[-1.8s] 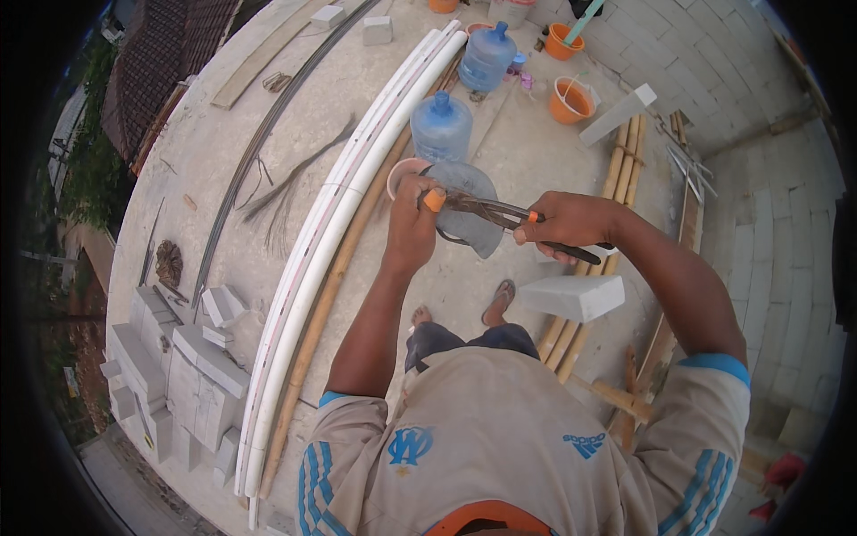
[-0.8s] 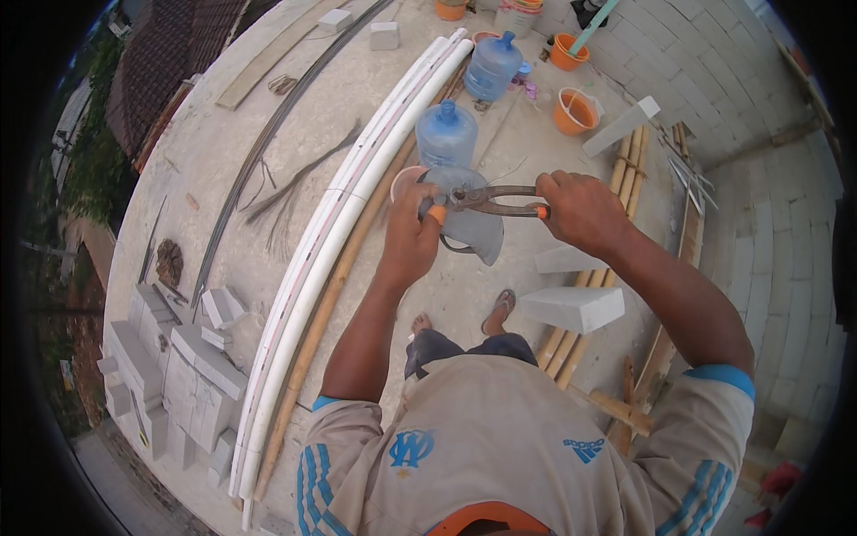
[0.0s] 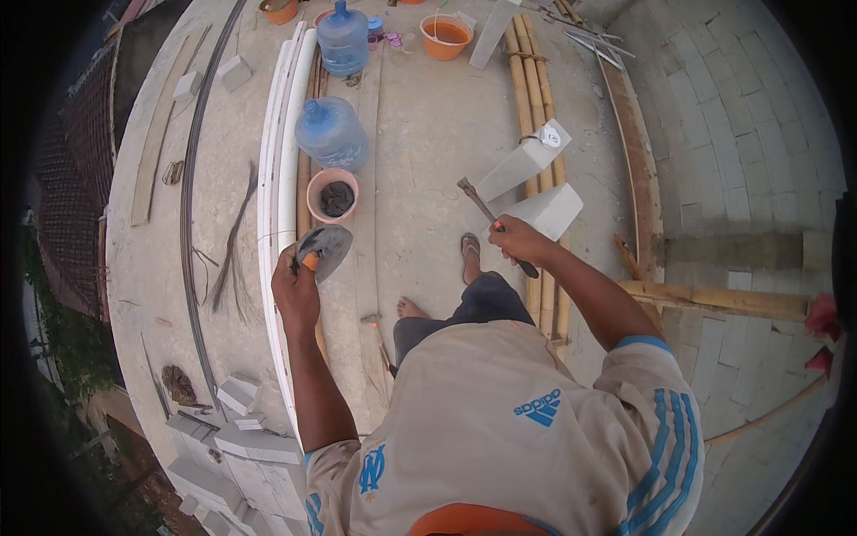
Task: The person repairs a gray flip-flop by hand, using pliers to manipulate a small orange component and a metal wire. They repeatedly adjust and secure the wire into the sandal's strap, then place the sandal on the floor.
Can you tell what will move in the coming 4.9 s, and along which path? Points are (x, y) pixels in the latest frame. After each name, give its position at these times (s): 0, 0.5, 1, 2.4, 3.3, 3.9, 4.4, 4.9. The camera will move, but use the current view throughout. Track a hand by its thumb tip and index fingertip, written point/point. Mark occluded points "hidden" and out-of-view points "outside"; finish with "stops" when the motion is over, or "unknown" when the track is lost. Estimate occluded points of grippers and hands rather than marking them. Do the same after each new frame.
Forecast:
gray flip-flop: (325, 251) (385, 214) (461, 174) (367, 242) (399, 295) (400, 270) (391, 271) (350, 267)
long metal pliers: (494, 224) (565, 229) stops
left hand: (310, 254)/(306, 239) (369, 225)/(361, 214) (443, 181)/(435, 164) (353, 250)/(339, 233) (367, 259)/(372, 239) (381, 284)/(361, 222) (355, 279)/(359, 245) (330, 265)/(326, 236)
right hand: (492, 236)/(497, 239) (552, 222)/(568, 232) (499, 183)/(491, 159) (391, 236)/(375, 207) (407, 279)/(375, 262) (388, 241)/(381, 246) (376, 249)/(387, 254) (371, 266)/(350, 239)

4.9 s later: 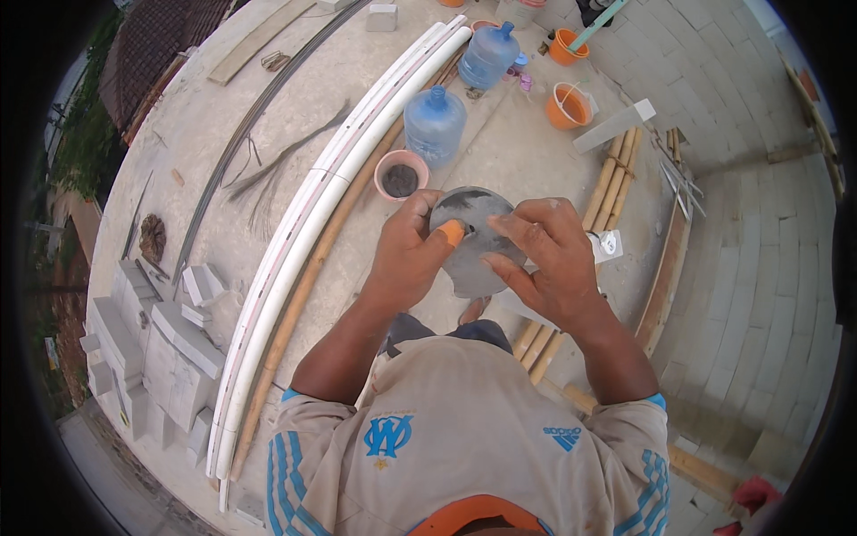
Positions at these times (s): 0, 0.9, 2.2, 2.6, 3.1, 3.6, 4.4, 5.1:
gray flip-flop: (475, 241) (490, 218) (426, 266) (456, 216) (451, 222) (454, 226) (460, 257) (459, 249)
left hand: (455, 229)/(457, 205) (465, 226)/(474, 197) (386, 201)/(417, 180) (455, 230)/(452, 185) (445, 228)/(442, 200) (444, 226)/(445, 197) (446, 231)/(446, 203) (413, 244)/(403, 230)
right hand: (498, 250)/(505, 221) (500, 237)/(501, 228) (438, 240)/(439, 221) (469, 222)/(486, 217) (464, 240)/(477, 235) (473, 243)/(485, 239) (476, 241)/(478, 243) (473, 245)/(473, 251)

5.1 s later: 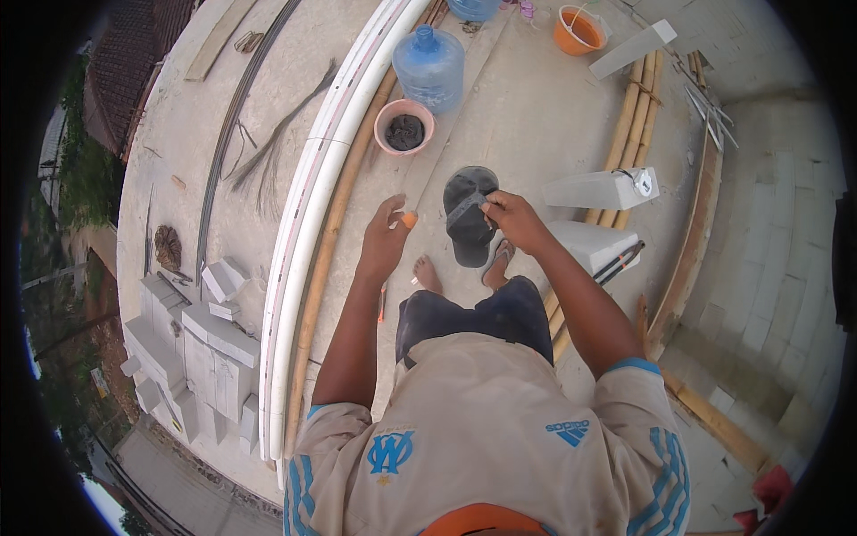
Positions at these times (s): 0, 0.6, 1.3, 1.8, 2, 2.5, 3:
left hand: (411, 220)/(399, 203) (395, 391)/(391, 394) (413, 311)/(407, 313) (401, 241)/(393, 246) (393, 213)/(386, 220) (451, 124)/(442, 123) (630, 203)/(644, 201)
right hand: (484, 209)/(485, 215) (479, 251)/(485, 244) (597, 269)/(598, 265) (611, 258)/(622, 268) (600, 266)/(608, 276) (597, 266)/(605, 278) (605, 269)/(604, 276)

